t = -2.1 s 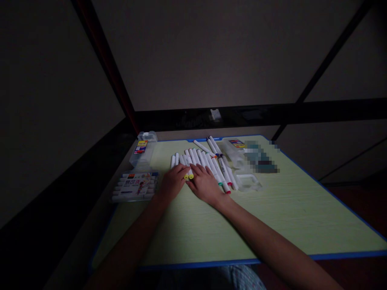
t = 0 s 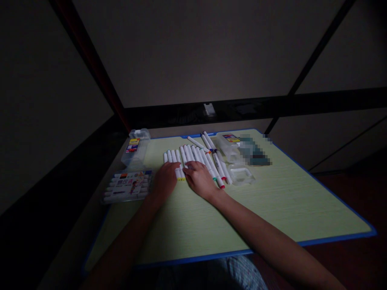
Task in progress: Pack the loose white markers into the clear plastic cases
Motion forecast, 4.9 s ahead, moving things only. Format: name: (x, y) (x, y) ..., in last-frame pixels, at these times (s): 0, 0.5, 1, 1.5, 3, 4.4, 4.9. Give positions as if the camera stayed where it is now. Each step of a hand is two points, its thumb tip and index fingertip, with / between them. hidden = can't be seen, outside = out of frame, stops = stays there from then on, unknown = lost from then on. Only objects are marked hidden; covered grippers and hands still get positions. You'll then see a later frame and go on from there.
pair of red-capped white markers: (216, 168) (216, 168) (216, 168) (216, 168) (213, 166) (217, 161) (206, 147)
left hand: (173, 170)/(181, 166) (175, 169)/(181, 165) (198, 171)/(201, 167) (213, 181)/(224, 174) (217, 177)/(220, 178) (217, 162)/(222, 163) (209, 147)/(212, 146)
right hand: (186, 175)/(182, 172) (186, 177)/(181, 171) (180, 227)/(188, 225) (178, 224)/(183, 224) (178, 222)/(179, 224) (179, 214)/(183, 215) (205, 167)/(205, 173)

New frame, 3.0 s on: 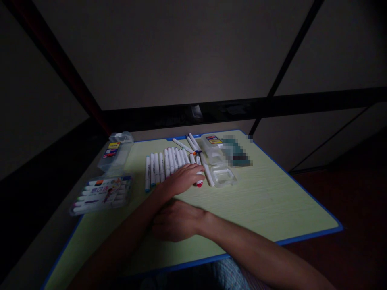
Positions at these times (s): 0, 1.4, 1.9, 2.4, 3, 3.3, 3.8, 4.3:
pair of red-capped white markers: (195, 170) (195, 165) (181, 152) (188, 159) (188, 161) (190, 163) (182, 158) (168, 152)
left hand: (199, 181)/(203, 181) (196, 166)/(202, 167) (185, 151)/(189, 150) (195, 161)/(198, 158) (194, 164)/(203, 158) (196, 167)/(202, 162) (187, 160)/(193, 157) (172, 150)/(179, 151)
right hand: (154, 231)/(157, 232) (157, 223)/(161, 223) (181, 172)/(183, 178) (191, 161)/(191, 160) (190, 162)/(191, 167) (190, 164)/(189, 166) (187, 163)/(186, 161) (167, 190)/(164, 175)

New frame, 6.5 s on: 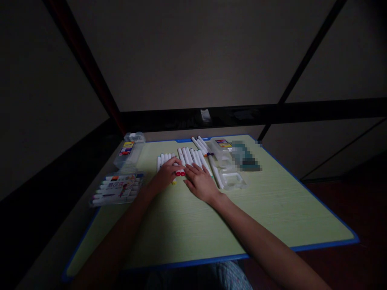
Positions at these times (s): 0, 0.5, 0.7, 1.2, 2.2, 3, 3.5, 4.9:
left hand: (179, 171)/(186, 170) (176, 175)/(189, 171) (175, 175)/(189, 172) (173, 173)/(183, 168) (173, 168)/(177, 167) (180, 172)/(186, 170) (177, 175)/(187, 170) (203, 147)/(208, 151)
right hand: (185, 181)/(183, 171) (187, 180)/(184, 173) (188, 180)/(183, 174) (188, 180)/(183, 175) (182, 184)/(185, 186) (169, 224)/(178, 225) (170, 223)/(178, 224) (170, 222)/(172, 226)

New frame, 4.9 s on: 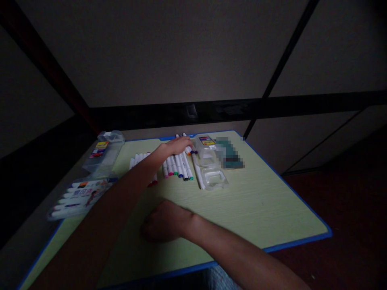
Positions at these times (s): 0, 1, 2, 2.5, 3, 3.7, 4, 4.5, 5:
white marker with blue cap: (187, 143) (187, 143) (186, 144) (179, 142) (153, 142) (157, 163) (159, 164) stops
left hand: (187, 146)/(193, 149) (189, 148)/(191, 151) (188, 147)/(190, 150) (185, 144)/(185, 147) (152, 144)/(160, 129) (153, 167)/(167, 155) (157, 169)/(164, 169) (155, 170)/(164, 172) (154, 171)/(165, 173)
right hand: (146, 231)/(150, 234) (146, 233)/(150, 235) (146, 231)/(150, 235) (146, 231)/(150, 234) (145, 232)/(152, 232) (146, 227)/(155, 227) (145, 228)/(155, 227) (156, 200)/(162, 200) (178, 177)/(185, 172)

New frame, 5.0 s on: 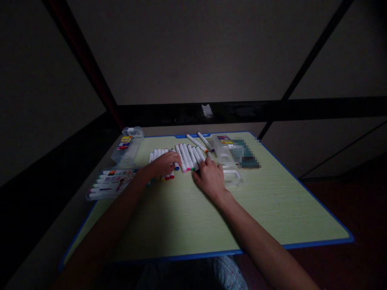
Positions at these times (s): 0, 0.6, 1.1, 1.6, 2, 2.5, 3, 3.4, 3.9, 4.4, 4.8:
white marker with blue cap: (193, 157) (192, 157) (184, 159) (183, 160) (183, 164) (181, 163) (180, 162) (180, 164) stops
left hand: (172, 165)/(181, 168) (171, 165)/(181, 168) (172, 163)/(179, 165) (174, 162)/(181, 162) (184, 166)/(185, 168) (186, 175)/(185, 169) (182, 173)/(181, 167) (183, 164)/(182, 165) (183, 165)/(182, 168) (186, 159)/(189, 162) (206, 159)/(215, 162)
right hand: (195, 172)/(201, 168) (196, 168)/(199, 166) (187, 172)/(190, 172) (176, 181)/(179, 182) (167, 202)/(173, 202) stops

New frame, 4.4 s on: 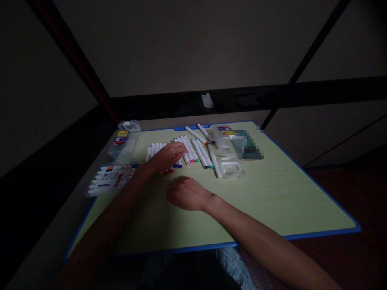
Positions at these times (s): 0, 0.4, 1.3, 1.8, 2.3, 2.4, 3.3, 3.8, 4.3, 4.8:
white marker with dark green cap: (215, 162) (215, 162) (211, 162) (211, 157) (202, 132) (200, 134) (199, 149) (207, 154) (207, 156) (208, 158)
left hand: (184, 152)/(188, 155) (205, 151)/(215, 154) (207, 153)/(209, 158) (210, 149)/(213, 153) (202, 141)/(202, 139) (202, 140)/(200, 139) (205, 145)/(199, 135) (209, 153)/(209, 144) (209, 155)/(207, 149) (214, 153)/(207, 149)

